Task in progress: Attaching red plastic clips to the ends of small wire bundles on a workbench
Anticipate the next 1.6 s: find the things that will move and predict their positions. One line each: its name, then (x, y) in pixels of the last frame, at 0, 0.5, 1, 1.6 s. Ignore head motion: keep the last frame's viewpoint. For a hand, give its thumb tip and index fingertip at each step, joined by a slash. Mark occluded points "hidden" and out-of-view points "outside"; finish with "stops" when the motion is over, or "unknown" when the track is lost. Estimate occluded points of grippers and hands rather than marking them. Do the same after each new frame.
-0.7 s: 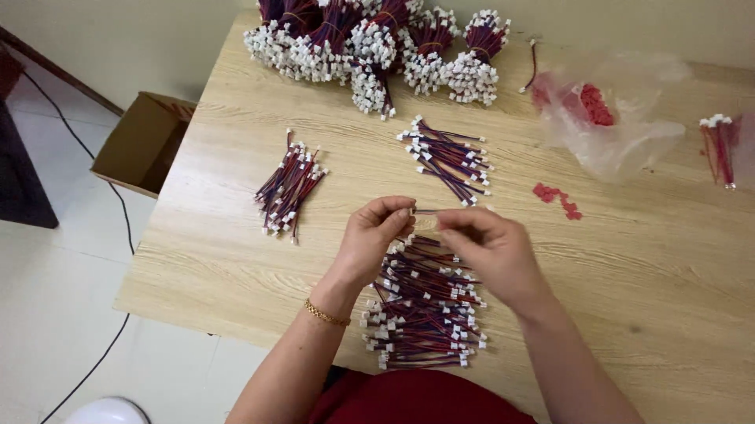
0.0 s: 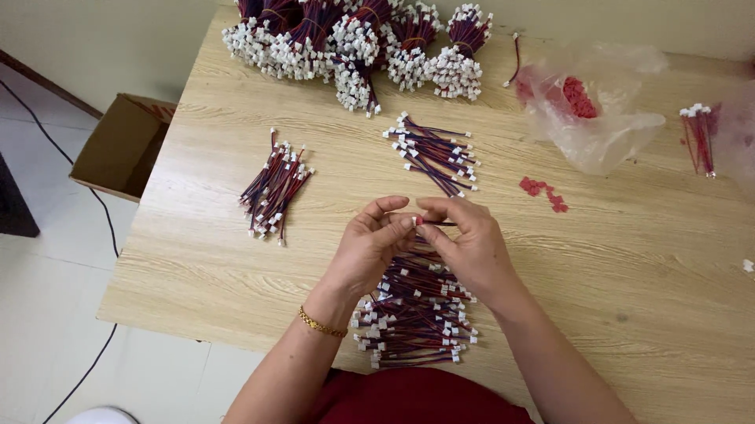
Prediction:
right hand: (418, 227)/(414, 206) (417, 227)/(417, 219) (423, 227)/(425, 218) (432, 221)/(431, 209)

